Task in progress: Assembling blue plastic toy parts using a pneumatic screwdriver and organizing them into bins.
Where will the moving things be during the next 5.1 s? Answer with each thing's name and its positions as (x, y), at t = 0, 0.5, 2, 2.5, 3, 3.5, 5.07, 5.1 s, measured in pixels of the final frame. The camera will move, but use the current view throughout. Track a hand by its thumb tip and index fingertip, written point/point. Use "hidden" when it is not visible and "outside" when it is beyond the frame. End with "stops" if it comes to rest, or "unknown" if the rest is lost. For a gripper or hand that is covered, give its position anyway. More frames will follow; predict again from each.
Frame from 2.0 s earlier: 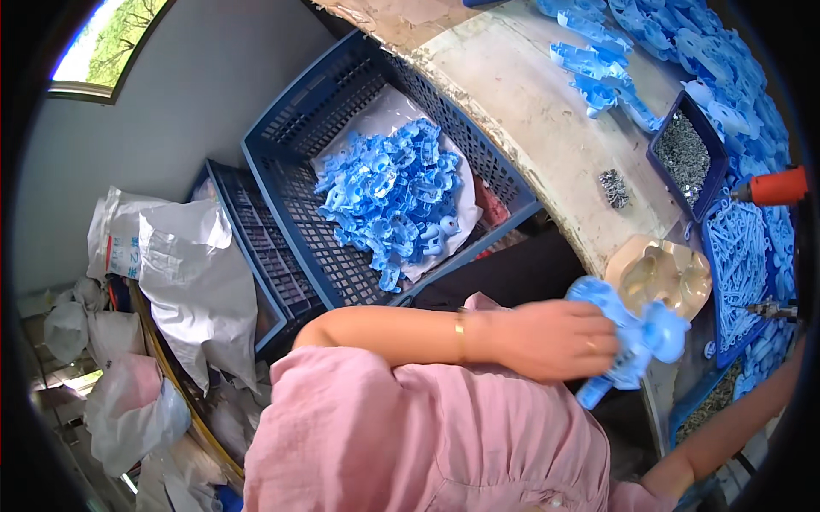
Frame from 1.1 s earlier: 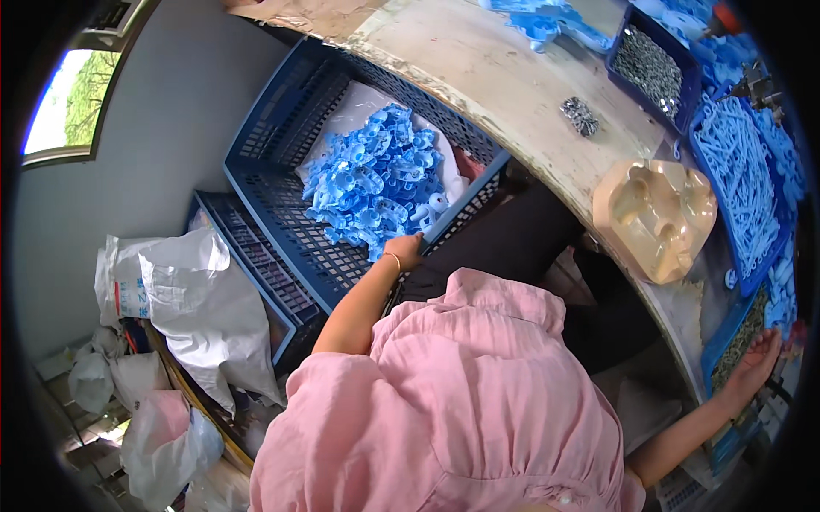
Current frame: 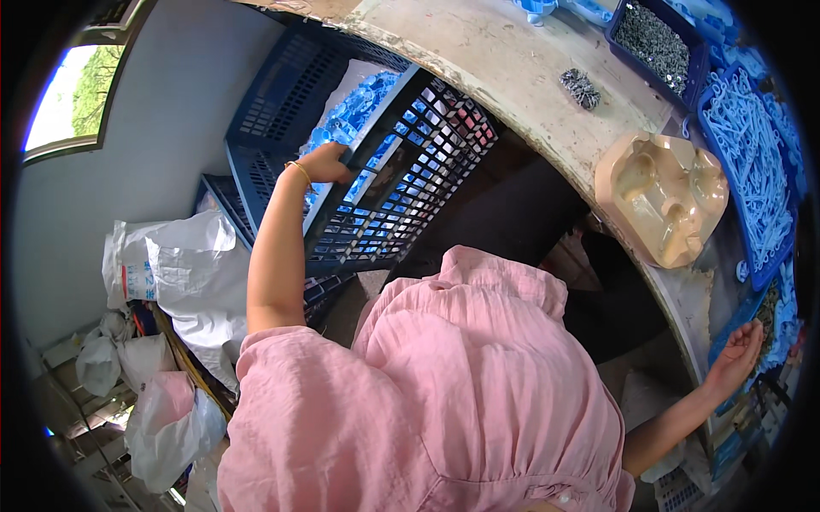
large blue perforated crate of toy parts: (359, 147) (355, 148) (336, 149) (319, 168) (316, 169) (331, 147) (348, 144) (349, 145)
left hand: (345, 178)/(348, 164) (326, 181)/(331, 167) (424, 258)/(412, 239) (405, 268)/(406, 261) (404, 266)/(405, 259) (403, 273)/(404, 265) (390, 288)/(383, 277) (391, 288)/(382, 276)
right hand: (757, 334)/(755, 320) (756, 328)/(754, 312) (766, 231)/(760, 218) (649, 163)/(642, 165) (512, 176)/(511, 172) (509, 149)/(532, 116) (515, 133)/(520, 129) (519, 134)/(523, 130)

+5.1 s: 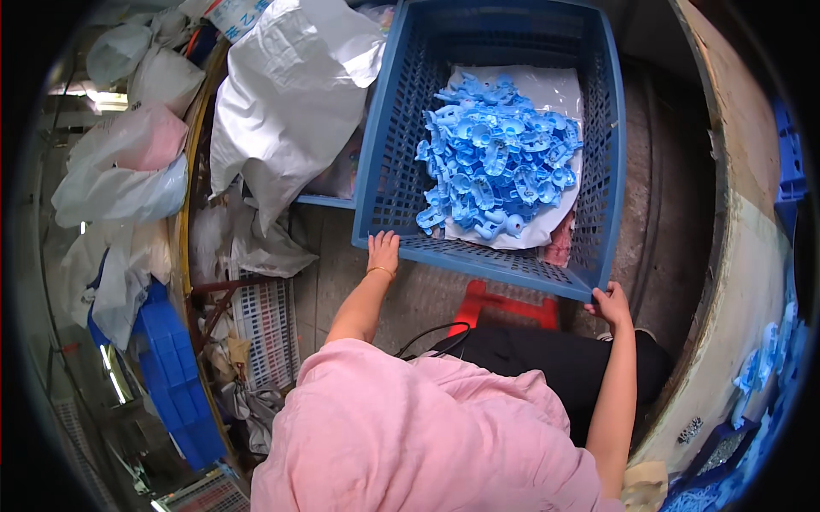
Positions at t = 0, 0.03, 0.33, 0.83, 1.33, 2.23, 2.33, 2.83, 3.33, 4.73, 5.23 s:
left hand: (391, 255)/(395, 240) (392, 255)/(396, 239) (395, 258)/(399, 242) (399, 259)/(404, 246) (398, 261)/(405, 248) (403, 260)/(408, 245) (400, 258)/(405, 244) (399, 257)/(405, 242) (392, 255)/(396, 238) (403, 250)/(396, 226) (432, 249)/(440, 236)
right hand: (594, 284)/(600, 282) (595, 285)/(600, 285) (594, 295)/(597, 294) (600, 292)/(606, 290) (602, 284)/(607, 278) (593, 288)/(607, 272) (589, 292)/(602, 274) (590, 293)/(612, 274) (577, 293)/(600, 275) (590, 327)/(599, 320) (591, 340)/(601, 331)

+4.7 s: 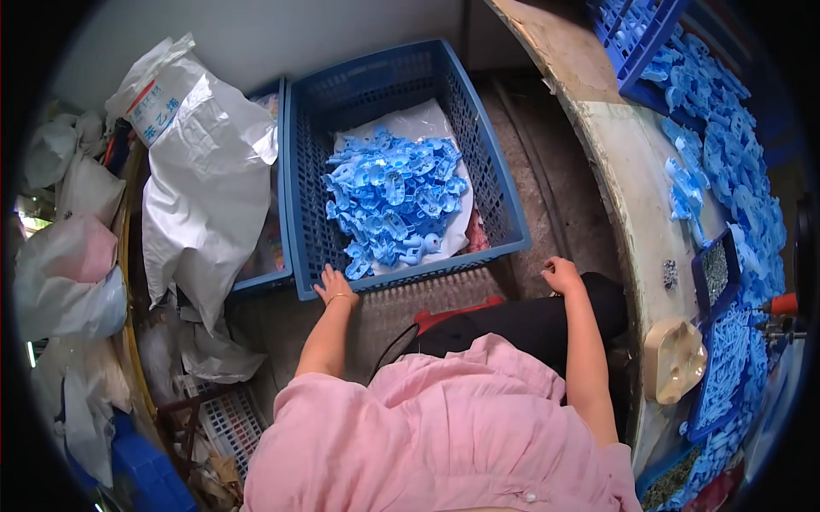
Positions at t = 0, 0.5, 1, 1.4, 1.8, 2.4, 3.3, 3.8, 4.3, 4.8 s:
large blue perforated crate of toy parts: (397, 177) (398, 181) (393, 178) (383, 186) (383, 187) (382, 188) (385, 177) (385, 179) (389, 185) (394, 190)
left hand: (351, 294)/(336, 275) (376, 280)/(379, 267) (388, 280)/(384, 263) (391, 279)/(387, 263) (392, 279)/(388, 262) (341, 266)/(325, 257) (313, 277)/(302, 278) stops
right hand: (543, 272)/(547, 265) (550, 279)/(554, 270) (552, 280)/(557, 269) (550, 285)/(555, 271) (549, 288)/(556, 272) (551, 288)/(557, 274) (554, 289)/(559, 279) (558, 288)/(562, 278) (560, 283)/(562, 273) (554, 281)/(557, 271)

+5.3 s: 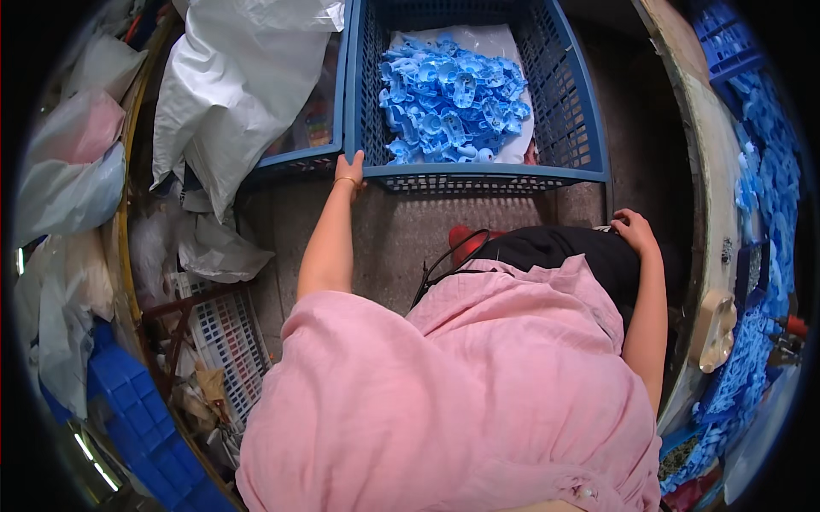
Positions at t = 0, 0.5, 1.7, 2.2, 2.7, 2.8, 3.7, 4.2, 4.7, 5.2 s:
large blue perforated crate of toy parts: (468, 87) (486, 85) (483, 73) (472, 80) (464, 79) (476, 84) (470, 78) (468, 74) (465, 74) (475, 76)
left hand: (362, 150)/(350, 157) (377, 114)/(377, 129) (390, 110)/(390, 116) (388, 150)/(386, 157) (382, 150)/(373, 150) (376, 152)/(366, 155) (368, 165)/(355, 172) (364, 180)/(347, 182) (363, 182)/(346, 181) (379, 161)/(362, 143)
right hand: (614, 221)/(616, 214) (604, 220)/(607, 214) (606, 216)/(609, 209) (614, 216)/(617, 210) (602, 217)/(606, 209) (598, 216)/(603, 209) (591, 222)/(595, 217) (590, 231)/(595, 226) (591, 230)/(596, 226) (600, 216)/(603, 213)

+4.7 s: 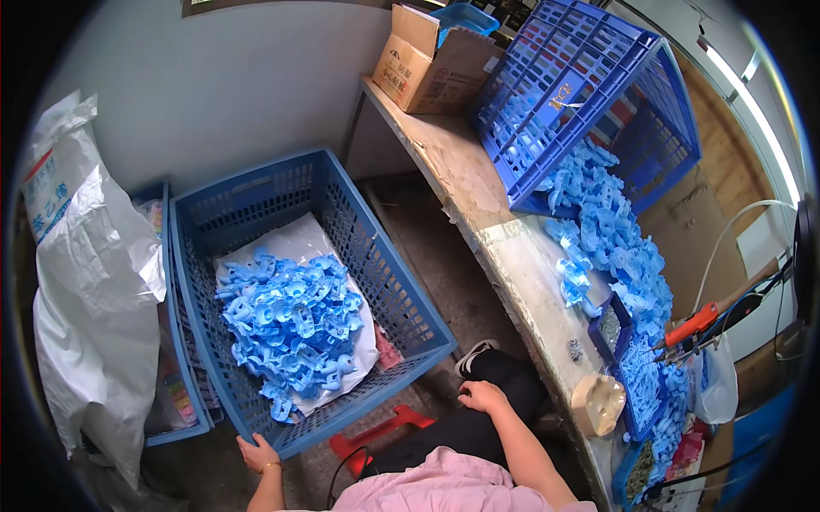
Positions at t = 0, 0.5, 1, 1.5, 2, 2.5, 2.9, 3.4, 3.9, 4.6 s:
large blue perforated crate of toy parts: (301, 305) (310, 308) (311, 314) (311, 315) (312, 316) (313, 317) (314, 315) (306, 304) (301, 301) (294, 307)
left hand: (253, 435)/(237, 436) (259, 416)/(239, 404) (315, 407)/(307, 406) (315, 408)/(310, 412) (316, 408)/(312, 413) (317, 408)/(313, 415) (347, 414)/(334, 403) (333, 420)/(326, 410) (322, 429)/(311, 417) (321, 415)/(305, 410)
right hand: (460, 398)/(462, 390) (463, 388)/(464, 382) (462, 387)/(463, 382) (461, 384)/(462, 380) (463, 384)/(463, 380) (465, 384)/(465, 380) (466, 382)/(466, 377) (444, 349)/(458, 344) (437, 350)/(438, 345) (441, 347)/(446, 337)

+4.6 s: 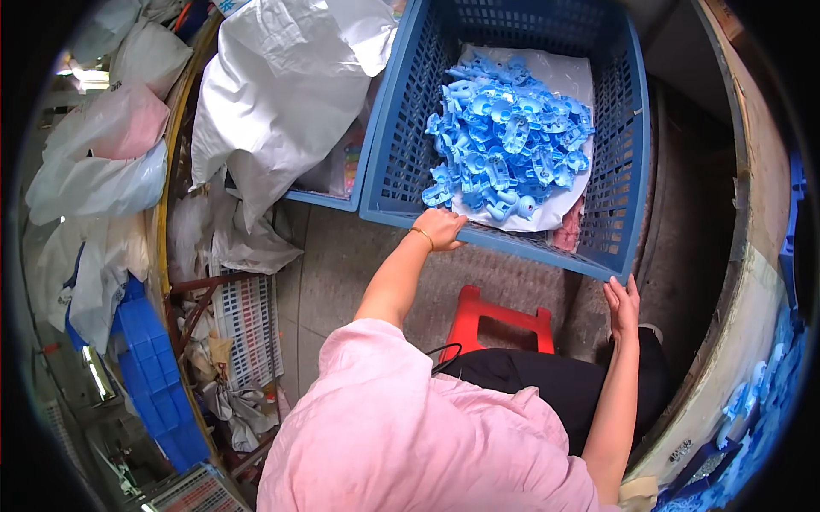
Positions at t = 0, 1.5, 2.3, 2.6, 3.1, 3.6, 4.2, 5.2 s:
large blue perforated crate of toy parts: (510, 128) (496, 129) (508, 127) (522, 119) (526, 116) (522, 126) stops
left hand: (464, 241)/(454, 226) (396, 179)/(372, 158) (390, 180)/(370, 158) (388, 184)/(368, 161) (383, 187)/(367, 162) (379, 190)/(366, 163) (380, 190)/(367, 163) (386, 187)/(374, 166)
right hand: (612, 278)/(625, 272) (598, 285)/(630, 274) (581, 302)/(615, 267) (573, 305)/(614, 267) (576, 307)/(613, 268) unknown

